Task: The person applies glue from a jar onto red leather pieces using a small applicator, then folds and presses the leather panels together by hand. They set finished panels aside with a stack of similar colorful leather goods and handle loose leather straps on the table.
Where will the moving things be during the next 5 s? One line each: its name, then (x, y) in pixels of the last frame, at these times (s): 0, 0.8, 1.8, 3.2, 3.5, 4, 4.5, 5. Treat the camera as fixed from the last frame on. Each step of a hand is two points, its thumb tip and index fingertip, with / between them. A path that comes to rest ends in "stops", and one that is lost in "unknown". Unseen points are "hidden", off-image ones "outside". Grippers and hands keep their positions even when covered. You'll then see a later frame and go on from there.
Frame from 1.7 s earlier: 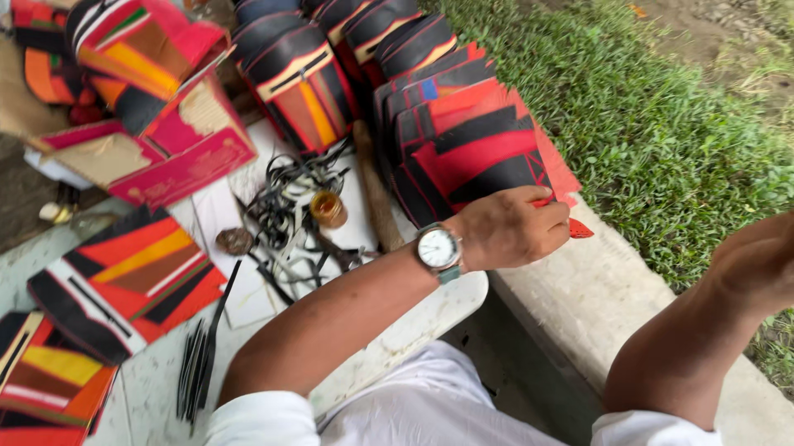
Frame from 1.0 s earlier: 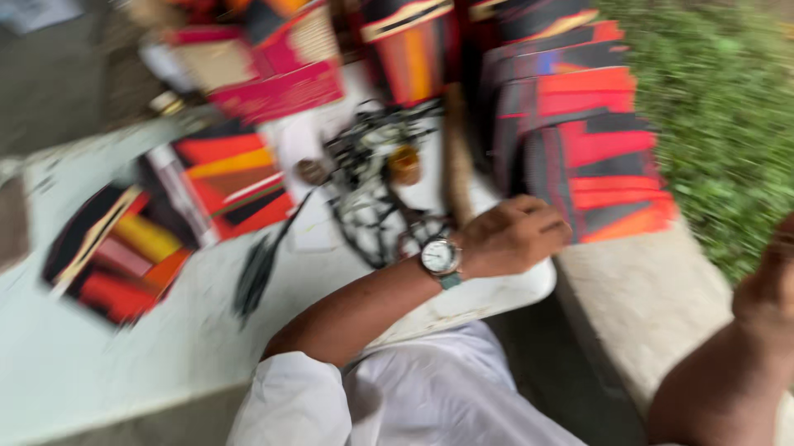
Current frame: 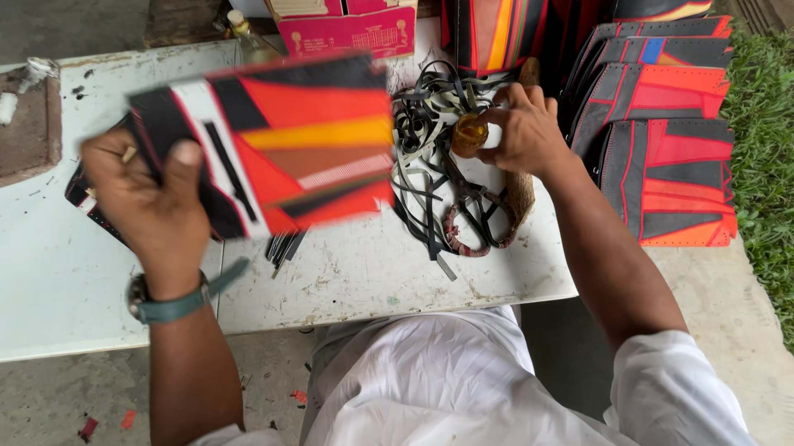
patchwork leather pouch with white zipper trim: (263, 149) (389, 233) (426, 229) (439, 234) (427, 238) (423, 236) stops
left hand: (197, 150)/(158, 155) (326, 208)/(316, 193) (368, 225)/(352, 212) (449, 212)/(447, 191) (447, 212)/(448, 200) (453, 208)/(453, 200) (452, 212)/(453, 198) (446, 207)/(447, 195)
right hand: (480, 161)/(475, 123) (530, 155)/(551, 100) (484, 232)/(532, 165) (502, 216)/(540, 152) (484, 257)/(482, 202) (481, 242)/(477, 207) (478, 250)/(477, 213) (475, 241)/(470, 193)

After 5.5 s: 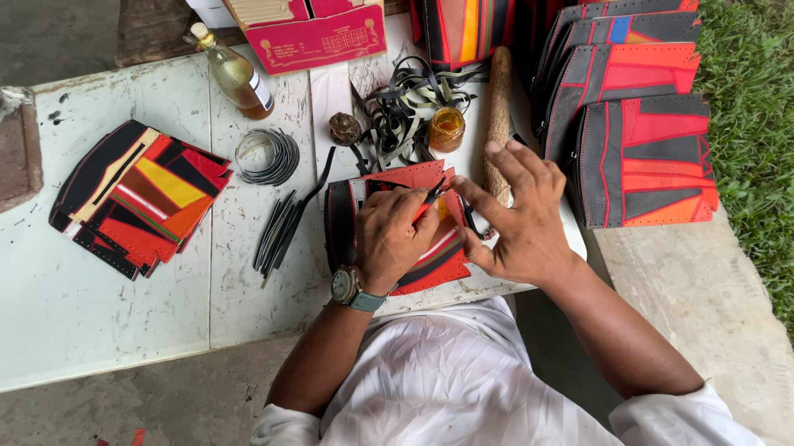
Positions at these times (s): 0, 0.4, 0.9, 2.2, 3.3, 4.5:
patchwork leather pouch with white zipper trim: (401, 230) (400, 232) (404, 237) (374, 223) (380, 218) (378, 217)
left hand: (426, 203)/(423, 191) (427, 201)/(422, 191) (366, 177)/(352, 184) (419, 202)/(402, 181) (418, 187)/(411, 177) (420, 180)/(409, 177)
right hand: (459, 231)/(457, 186) (464, 214)/(470, 186) (503, 230)/(536, 150) (461, 164)/(472, 109) (461, 230)/(449, 175) (459, 149)/(460, 122)

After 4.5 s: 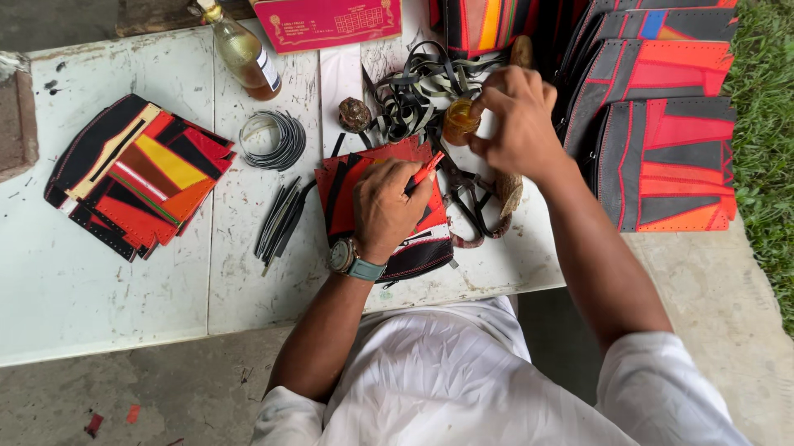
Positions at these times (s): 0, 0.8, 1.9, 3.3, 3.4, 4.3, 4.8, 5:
patchwork leather pouch with white zipper trim: (386, 211) (385, 209) (386, 212) (401, 234) (396, 237) stops
left hand: (430, 174)/(419, 171) (432, 173)/(422, 168) (433, 173)/(423, 166) (381, 165)/(396, 174) (379, 167)/(395, 175) (393, 177)/(411, 182) (408, 180)/(427, 187) (410, 180)/(430, 186)
right hand: (472, 143)/(475, 115) (462, 196)/(448, 170) (483, 165)/(518, 103) (521, 168)/(551, 114) (522, 172)/(551, 116) (513, 181)/(535, 130) (521, 172)/(535, 129) (518, 170)/(547, 130)

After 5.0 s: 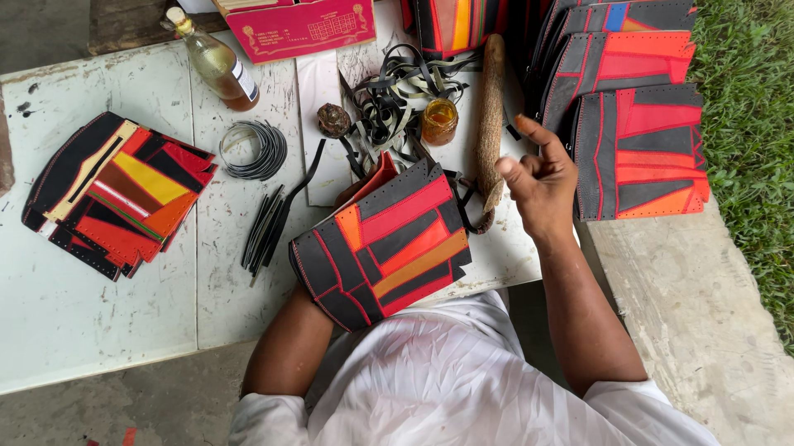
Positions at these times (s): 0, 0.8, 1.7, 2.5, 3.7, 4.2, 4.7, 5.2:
patchwork leather pouch with white zipper trim: (382, 244) (400, 230) (387, 226) (380, 228) (371, 224) stops
left hand: (391, 182)/(411, 187) (325, 178)/(315, 164) (424, 189)/(415, 169) (409, 185)/(400, 165) (397, 182)/(389, 173) (403, 177)/(392, 173) (406, 175)/(395, 171) (404, 186)/(387, 164)
right hand: (497, 166)/(522, 125) (447, 213)/(472, 122) (457, 208)/(480, 96) (443, 156)/(438, 113) (449, 229)/(437, 168) (440, 215)/(425, 165) (442, 200)/(422, 173) (424, 202)/(450, 106)

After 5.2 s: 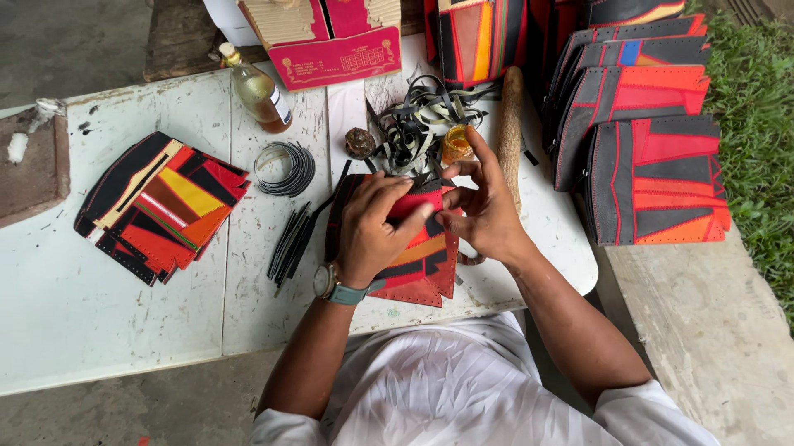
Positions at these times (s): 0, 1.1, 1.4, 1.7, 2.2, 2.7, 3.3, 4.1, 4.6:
patchwork leather pouch with white zipper trim: (395, 239) (393, 240) (394, 239) (394, 239) (397, 238) (390, 228) (382, 246) (376, 232) (372, 223)
left hand: (425, 207)/(410, 186) (425, 199)/(420, 185) (426, 199)/(423, 185) (425, 202)/(421, 188) (406, 194)/(386, 180) (359, 190)/(315, 176) (428, 216)/(412, 202) (418, 207)/(405, 209) (422, 205)/(412, 202)
right hand: (443, 223)/(470, 134) (456, 222)/(445, 188) (460, 224)/(455, 191) (460, 223)/(451, 185) (501, 217)/(538, 148) (444, 235)/(474, 159) (486, 168)/(481, 130) (470, 173)/(473, 128) (455, 237)/(451, 168)

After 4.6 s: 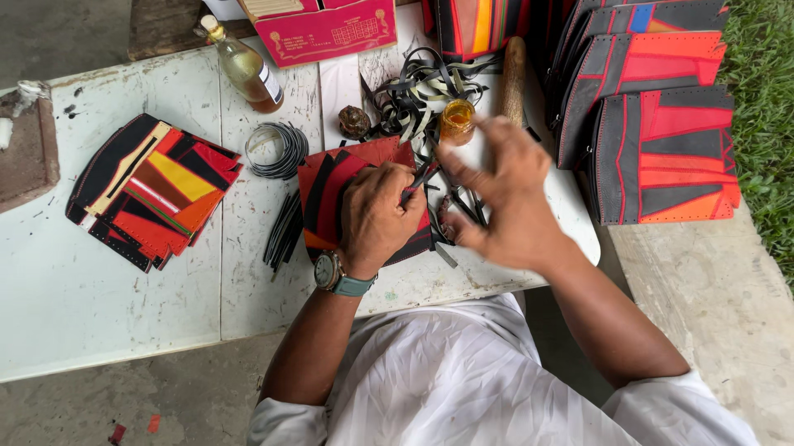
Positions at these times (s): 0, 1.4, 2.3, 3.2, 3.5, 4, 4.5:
patchwork leather pouch with white zipper trim: (367, 204) (373, 202) (377, 207) (723, 148) (763, 172) (731, 198) (695, 197)
left hand: (418, 185)/(408, 182) (422, 182)/(408, 177) (423, 181)/(409, 178) (567, 292)/(563, 278) (790, 320)/(782, 311) (742, 266)/(743, 264) (392, 223)/(386, 209)
right hand: (452, 217)/(447, 145) (456, 203)/(448, 165) (459, 214)/(450, 179) outside outside outside (625, 203)/(705, 140)

